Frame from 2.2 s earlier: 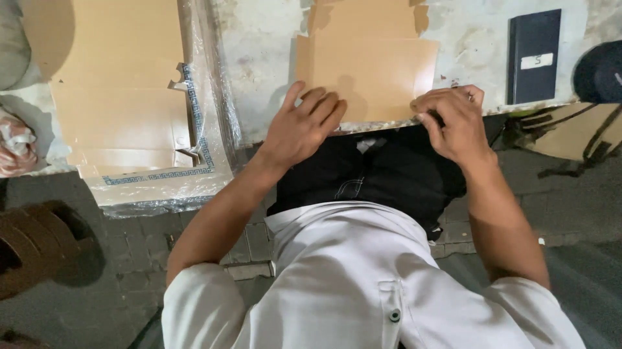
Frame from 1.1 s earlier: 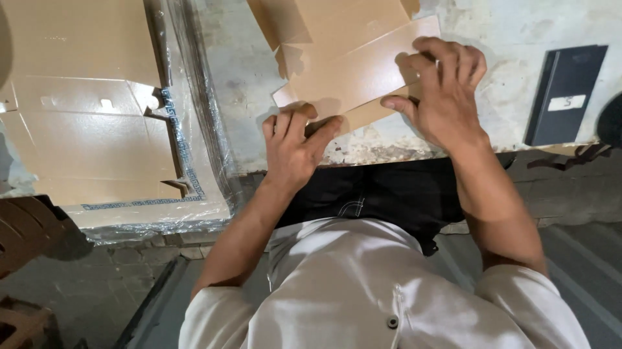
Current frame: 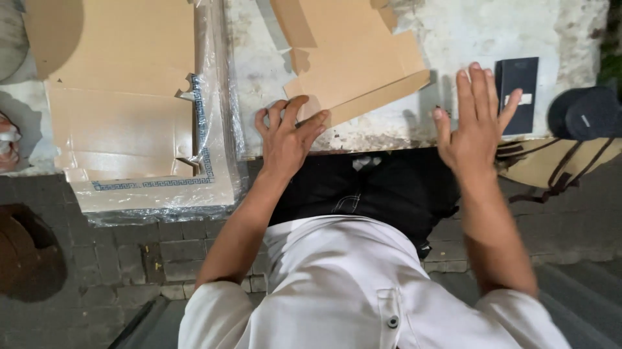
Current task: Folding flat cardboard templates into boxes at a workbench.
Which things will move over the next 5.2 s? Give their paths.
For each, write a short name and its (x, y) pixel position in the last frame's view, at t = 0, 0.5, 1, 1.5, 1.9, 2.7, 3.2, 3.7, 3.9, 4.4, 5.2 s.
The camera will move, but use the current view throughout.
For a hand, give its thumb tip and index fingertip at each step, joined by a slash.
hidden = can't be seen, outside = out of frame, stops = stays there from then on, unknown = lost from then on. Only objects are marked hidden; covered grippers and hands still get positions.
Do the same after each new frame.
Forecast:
brown cardboard box template: (348, 41) (329, 49) (315, 89) (337, 78) (350, 71) (374, 68) (374, 66) (371, 66) (369, 66) (370, 68) (390, 59)
left hand: (324, 126)/(327, 114) (291, 138)/(303, 140) (356, 178)/(333, 133) (320, 140)/(317, 130) (311, 115)/(319, 101) (385, 148)/(385, 135) (376, 141)/(382, 135) (357, 168)/(357, 151) (378, 177)/(380, 163) (358, 162)/(362, 159) (351, 135)/(353, 132)
right hand: (436, 109)/(460, 74) (435, 103)/(448, 83) (425, 96)/(418, 57) (393, 152)/(403, 130) (398, 144)/(400, 136) (392, 142)/(392, 134) (388, 158)/(386, 141) (437, 131)/(471, 104) (429, 119)/(457, 93) (428, 133)/(453, 115) (408, 148)/(408, 128)

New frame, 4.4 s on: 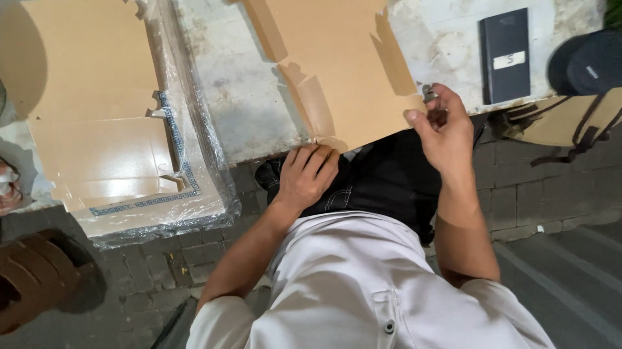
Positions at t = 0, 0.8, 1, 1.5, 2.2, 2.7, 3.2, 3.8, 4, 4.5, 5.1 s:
brown cardboard box template: (335, 53) (355, 40) (356, 41) (360, 39) (360, 34) (359, 32) (364, 25) (349, 30) (348, 56) (378, 113) (372, 111)
left hand: (336, 156)/(340, 152) (325, 128)/(327, 125) (328, 130)/(331, 123) (316, 123)/(309, 120) (329, 88)/(312, 93) (344, 96)/(354, 83) (299, 110)/(317, 91) (390, 116)/(384, 115) (364, 148)/(355, 142) (336, 144)/(313, 134) (319, 150)/(328, 146)
right hand: (411, 113)/(436, 90) (390, 133)/(387, 112) (388, 139)/(389, 117) (395, 125)/(396, 114) (409, 86)/(413, 94) (347, 113)/(355, 77) (428, 117)/(440, 84) (406, 120)/(400, 92) (367, 133)/(373, 129) (346, 118)/(345, 121) (351, 114)/(344, 112)

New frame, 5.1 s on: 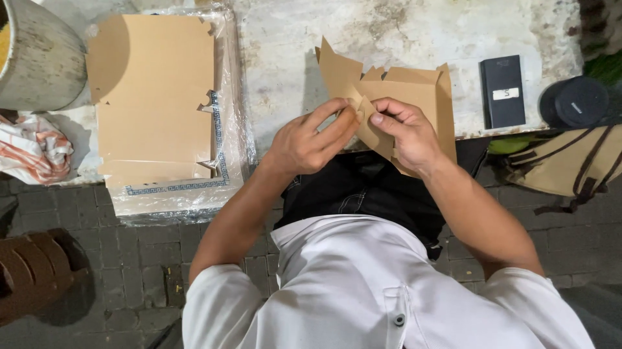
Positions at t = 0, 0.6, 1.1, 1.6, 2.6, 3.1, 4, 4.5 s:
brown cardboard box template: (394, 105) (387, 104) (385, 99) (342, 110) (317, 79) (313, 80) (315, 86) (317, 85)
left hand: (352, 122)/(359, 120) (344, 129)/(343, 131) (338, 112)/(325, 86) (306, 46)/(305, 17) (395, 132)/(404, 89) (371, 101)/(375, 100) (368, 98)/(372, 104) (366, 97)/(369, 102)
right hand: (373, 115)/(368, 113) (353, 132)/(357, 115) (337, 143)/(348, 120) (406, 62)/(402, 42) (387, 109)/(416, 71) (389, 107)/(387, 78) (377, 99)/(388, 85) (375, 100)/(389, 92)

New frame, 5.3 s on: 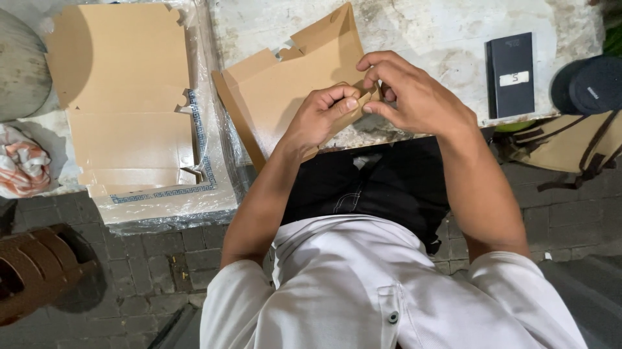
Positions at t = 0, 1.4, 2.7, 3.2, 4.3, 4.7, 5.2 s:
brown cardboard box template: (296, 85) (297, 82) (317, 71) (329, 84) (338, 61) (347, 61) (351, 64)
left hand: (358, 99)/(360, 109) (360, 105)/(360, 97) (361, 104)/(362, 90) (357, 80)/(360, 66) (361, 113)/(359, 107) (373, 116)/(364, 103) (390, 116)/(381, 110)
right hand: (367, 108)/(369, 89) (367, 108)/(378, 91) (409, 82)/(428, 52) (385, 116)/(381, 90) (387, 100)/(402, 103) (389, 107)/(404, 102) (397, 106)/(414, 99)

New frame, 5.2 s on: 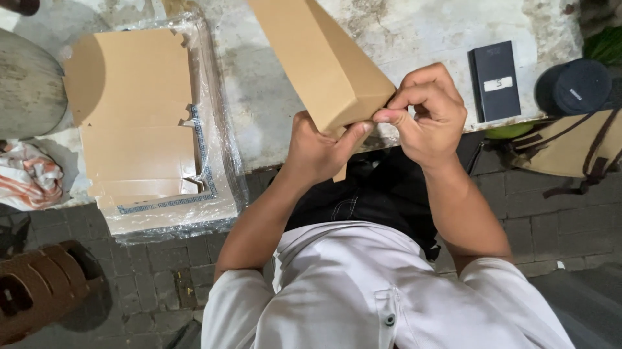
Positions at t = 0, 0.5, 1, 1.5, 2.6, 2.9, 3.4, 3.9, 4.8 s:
brown cardboard box template: (330, 73) (326, 64) (309, 74) (294, 75) (358, 75) (350, 88) (355, 82) (330, 96) (322, 104)
left hand: (368, 118)/(361, 113) (363, 108)/(359, 117) (353, 119)/(346, 97) (361, 114)/(343, 90) (346, 78)/(350, 66) (359, 97)/(360, 78) (379, 137)/(385, 88) (349, 113)/(357, 116) (343, 122)/(350, 134)
right hand: (374, 109)/(390, 102) (378, 116)/(404, 73) (366, 109)/(377, 84) (367, 104)/(372, 95) (393, 114)/(387, 82) (356, 167)/(371, 105) (376, 117)/(396, 84) (365, 105)/(366, 112) (366, 104)/(357, 115)

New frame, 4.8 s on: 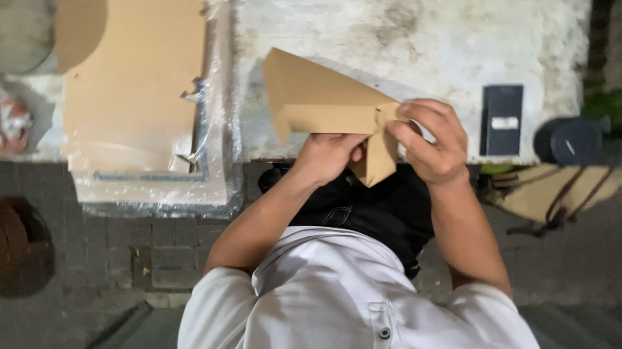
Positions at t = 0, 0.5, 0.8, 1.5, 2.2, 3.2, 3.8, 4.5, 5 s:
brown cardboard box template: (350, 107) (341, 93) (343, 89) (333, 95) (326, 87) (355, 75) (361, 106) (358, 103) (365, 95)
left hand: (362, 129)/(367, 143) (361, 115)/(361, 122) (360, 113)/(362, 120) (353, 113)/(352, 130) (357, 102)/(356, 121) (365, 121)/(385, 101) (324, 79)/(320, 56) (308, 62)/(304, 86) (358, 104)/(350, 106)
right hand: (401, 118)/(387, 126) (378, 143)/(375, 123) (374, 145)/(372, 121) (379, 122)/(388, 108) (374, 115)/(385, 107) (390, 114)/(390, 115) (409, 106)/(402, 114) (403, 102)/(416, 91) (399, 98)/(447, 94)

